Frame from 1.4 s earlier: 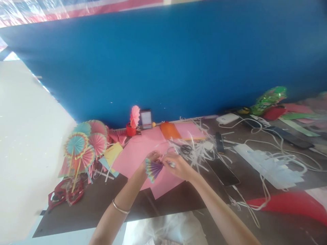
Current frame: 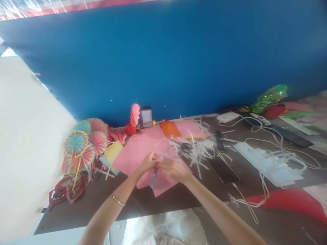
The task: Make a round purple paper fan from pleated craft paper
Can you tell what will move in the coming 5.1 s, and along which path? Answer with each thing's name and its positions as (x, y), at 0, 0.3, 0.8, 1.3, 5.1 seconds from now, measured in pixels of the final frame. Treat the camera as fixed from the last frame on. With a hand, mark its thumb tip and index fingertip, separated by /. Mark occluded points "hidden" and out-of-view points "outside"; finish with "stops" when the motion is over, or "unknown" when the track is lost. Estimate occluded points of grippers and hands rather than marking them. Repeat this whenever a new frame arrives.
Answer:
purple pleated paper fan: (155, 174) (156, 176) (160, 172) (159, 175) (157, 167)
left hand: (162, 159)/(158, 158) (162, 161)/(159, 159) (160, 167)/(160, 164) unknown
right hand: (161, 168)/(156, 170) (161, 166)/(154, 170) (163, 163)/(160, 166) (159, 163)/(160, 166) (161, 162)/(160, 163)

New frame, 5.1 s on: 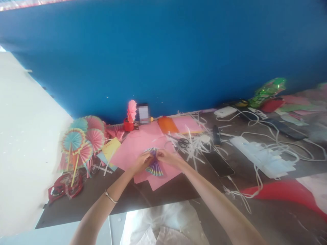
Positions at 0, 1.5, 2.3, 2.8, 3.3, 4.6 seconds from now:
right hand: (158, 157)/(157, 159) (153, 153)/(152, 156) (158, 159)/(153, 163) (158, 163)/(153, 167) (157, 162)/(154, 165) (158, 157)/(159, 161)

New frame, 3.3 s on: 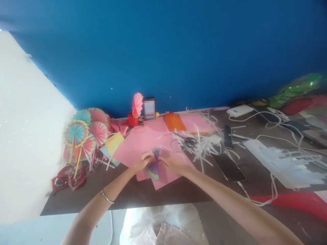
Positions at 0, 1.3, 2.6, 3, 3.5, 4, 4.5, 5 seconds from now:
left hand: (154, 156)/(154, 161) (156, 152)/(155, 156) (157, 156)/(158, 155) (160, 161)/(163, 160) (161, 160)/(162, 161) (160, 158)/(160, 159) (159, 157)/(159, 159) (157, 157)/(157, 160)
right hand: (161, 161)/(158, 164) (163, 157)/(164, 161) (160, 158)/(160, 161) (164, 160)/(159, 160) (164, 158)/(157, 155) (162, 161)/(158, 162) stops

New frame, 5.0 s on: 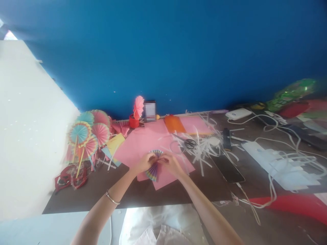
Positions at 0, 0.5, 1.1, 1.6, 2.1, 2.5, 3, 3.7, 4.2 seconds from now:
left hand: (157, 157)/(158, 161) (157, 158)/(157, 161) (155, 158)/(156, 161) (154, 158)/(155, 162) (152, 159)/(154, 162) (150, 159)/(153, 161) (153, 157)/(153, 158) stops

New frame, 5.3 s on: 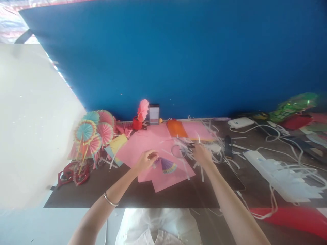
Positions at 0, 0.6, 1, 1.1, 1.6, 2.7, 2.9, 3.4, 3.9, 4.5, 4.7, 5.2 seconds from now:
black-handled scissors: (189, 146) (193, 152) (174, 158) (174, 162) (172, 165) (169, 165) stops
left hand: (158, 157)/(159, 153) (153, 154)/(156, 152) (160, 156)/(157, 159) (159, 156)/(156, 159) (157, 154)/(155, 158) (157, 153)/(157, 158) stops
right hand: (194, 149)/(192, 146) (192, 153)/(193, 151) (178, 163)/(176, 159) (177, 167)/(176, 162) (177, 170)/(177, 171) (171, 168)/(171, 167) (172, 168)/(172, 167) (171, 168)/(171, 164) (170, 168)/(171, 166) (169, 168)/(171, 162) (168, 167)/(171, 164) (168, 167)/(170, 166)

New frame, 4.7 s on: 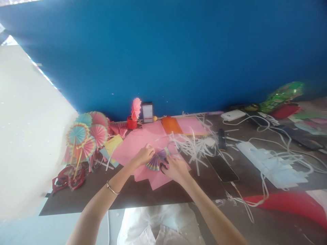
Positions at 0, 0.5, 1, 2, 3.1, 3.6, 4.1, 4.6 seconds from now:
purple pleated paper fan: (156, 159) (156, 159) (156, 159) (157, 157) (151, 152) (150, 149) stops
black-handled scissors: (162, 162) (163, 162) (172, 160) (190, 156) hidden hidden hidden hidden
thin roll of white tape: (172, 147) (172, 147) (172, 147) (172, 147) (172, 137) (160, 148) (157, 153) (156, 144)
left hand: (153, 151)/(154, 155) (154, 151)/(154, 156) (145, 147)/(147, 148) (153, 156)/(154, 156) (143, 145)/(145, 144) (154, 154)/(158, 152) (159, 158)/(161, 151) (150, 149)/(153, 147)

